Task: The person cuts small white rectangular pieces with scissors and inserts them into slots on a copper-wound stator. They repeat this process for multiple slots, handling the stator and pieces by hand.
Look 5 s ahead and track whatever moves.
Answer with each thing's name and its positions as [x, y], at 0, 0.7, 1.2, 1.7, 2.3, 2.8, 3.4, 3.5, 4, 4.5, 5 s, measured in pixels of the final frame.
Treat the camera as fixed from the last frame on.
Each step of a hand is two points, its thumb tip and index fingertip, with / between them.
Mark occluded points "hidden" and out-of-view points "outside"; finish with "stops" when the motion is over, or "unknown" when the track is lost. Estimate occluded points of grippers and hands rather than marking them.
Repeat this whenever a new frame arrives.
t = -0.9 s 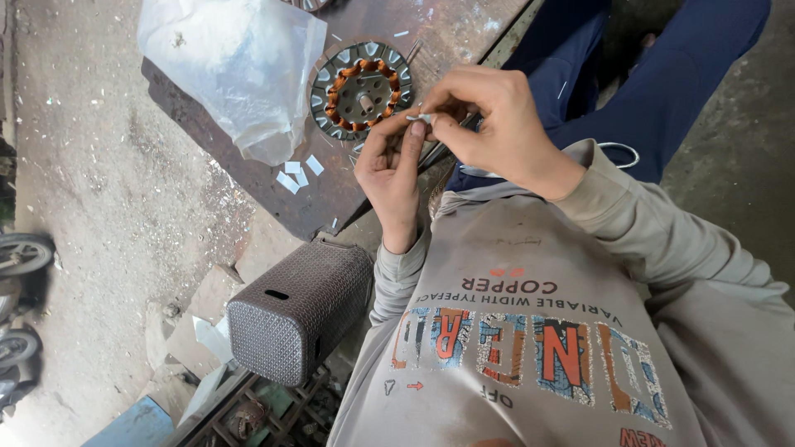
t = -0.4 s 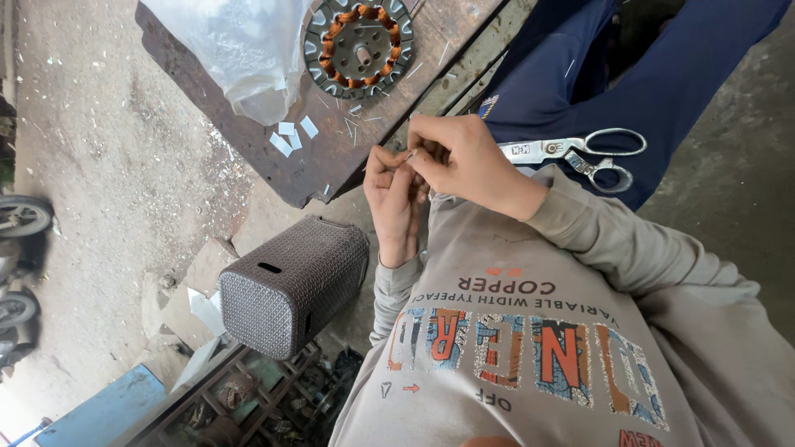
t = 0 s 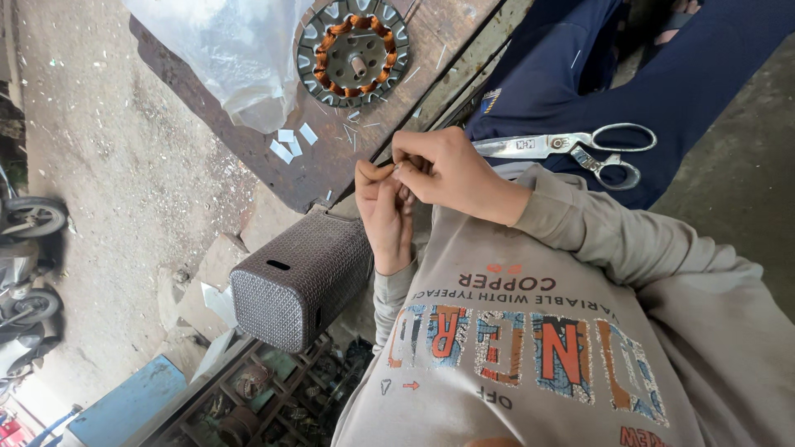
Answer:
copper-wound stator with shaft: [353, 52] [353, 52] [357, 59] [358, 64] [374, 76] [372, 87] [390, 88] [388, 87] [398, 72] [399, 69] [407, 73]
small white insulation piece: [397, 166] [376, 138] [379, 119] [338, 72] [378, 67] [368, 93] [377, 83] [378, 85] [398, 96] [399, 103] [398, 96]
left hand: [397, 175]/[384, 179] [347, 136]/[319, 123] [322, 96]/[290, 72] [342, 97]/[315, 69] [373, 97]/[352, 57] [364, 99]/[344, 75] [388, 103]/[367, 84] [388, 103]/[368, 87] [408, 114]/[385, 96] [411, 119]/[387, 101] [404, 114]/[385, 93]
right hand: [399, 170]/[403, 165] [381, 150]/[380, 134] [382, 135]/[385, 115] [343, 83]/[345, 64] [373, 86]/[376, 45] [384, 92]/[364, 55] [406, 91]/[382, 64] [407, 92]/[382, 64] [422, 89]/[398, 70] [425, 92]/[396, 76] [422, 97]/[402, 71]

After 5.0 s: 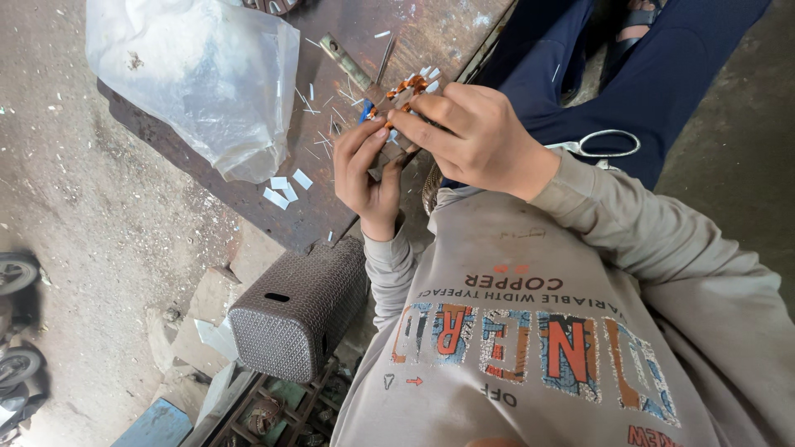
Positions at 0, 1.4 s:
copper-wound stator with shaft: [402, 114] [432, 8]
left hand: [401, 148]/[380, 132] [413, 6]/outside
right hand: [419, 133]/[397, 113] [565, 57]/[610, 12]

